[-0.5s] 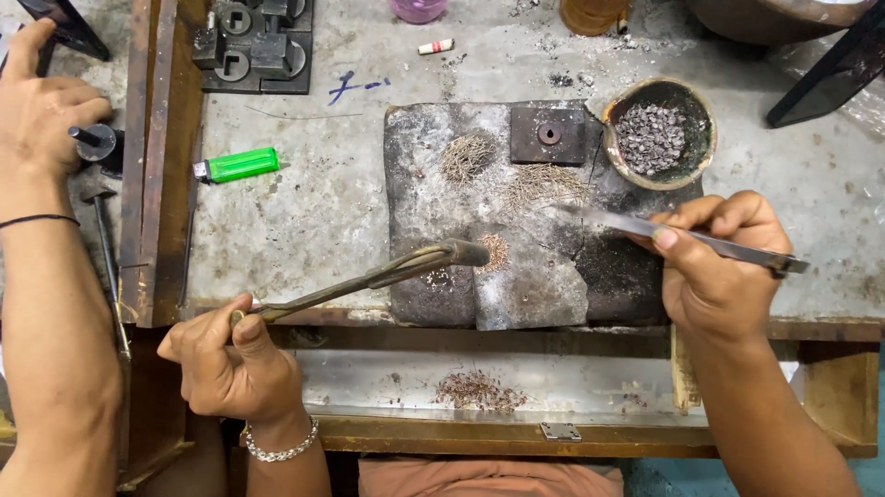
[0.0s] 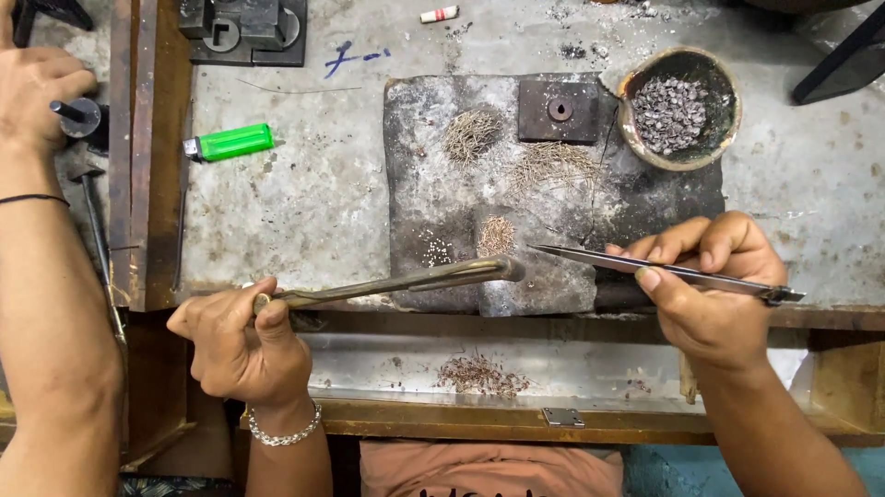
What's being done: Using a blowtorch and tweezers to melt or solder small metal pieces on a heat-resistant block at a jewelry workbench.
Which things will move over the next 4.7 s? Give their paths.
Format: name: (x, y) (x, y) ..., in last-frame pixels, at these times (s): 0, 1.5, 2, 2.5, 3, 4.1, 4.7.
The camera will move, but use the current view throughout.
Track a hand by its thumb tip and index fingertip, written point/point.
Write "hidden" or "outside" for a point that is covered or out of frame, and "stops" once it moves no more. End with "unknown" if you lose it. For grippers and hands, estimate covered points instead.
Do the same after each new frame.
brass blowtorch: (387, 284) (400, 290) (401, 291) (402, 290) (392, 282) (350, 258) (278, 221)
steel tweezers: (664, 272) (647, 317) (647, 317) (646, 317) (646, 317) (661, 443) (770, 231)
left hand: (271, 304)/(273, 284) (289, 304)/(289, 287) (289, 302)/(291, 288) (290, 301)/(292, 287) (265, 300)/(269, 286) (228, 308)/(233, 294) (174, 306)/(188, 288)
right hand: (645, 276)/(707, 266) (645, 325)/(696, 329) (646, 325)/(695, 328) (645, 325)/(695, 327) (646, 324)/(696, 326) (614, 435)/(656, 442) (788, 261)/(783, 263)

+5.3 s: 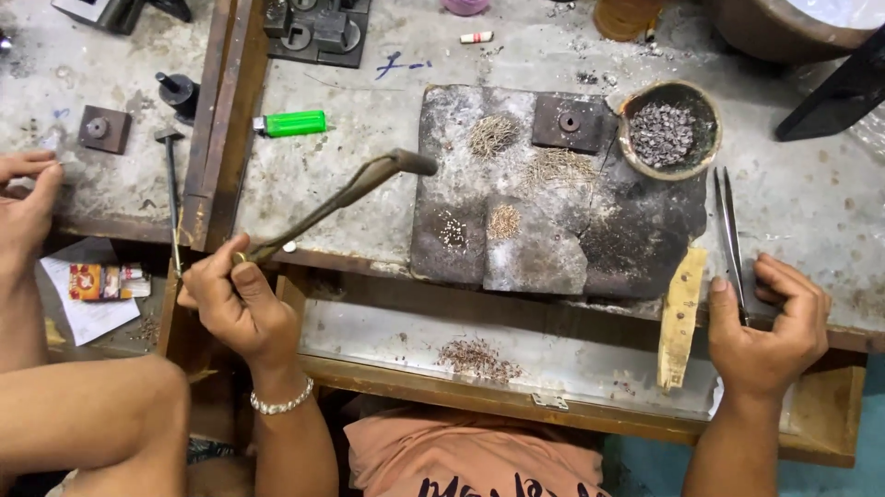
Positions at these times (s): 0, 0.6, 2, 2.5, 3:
brass blowtorch: (329, 208) (305, 152) (361, 113) (367, 120) (372, 118)
steel tweezers: (730, 244) (732, 248) (729, 236) (731, 229) (738, 229)
left hand: (243, 268)/(243, 239) (257, 224)/(248, 215) (315, 160)/(308, 159) (316, 167)/(312, 165) (328, 163)/(313, 168)
right hand: (723, 274)/(760, 270) (733, 280)/(763, 277) (733, 271)/(759, 273) (736, 271)/(760, 271) (748, 275)/(766, 278)

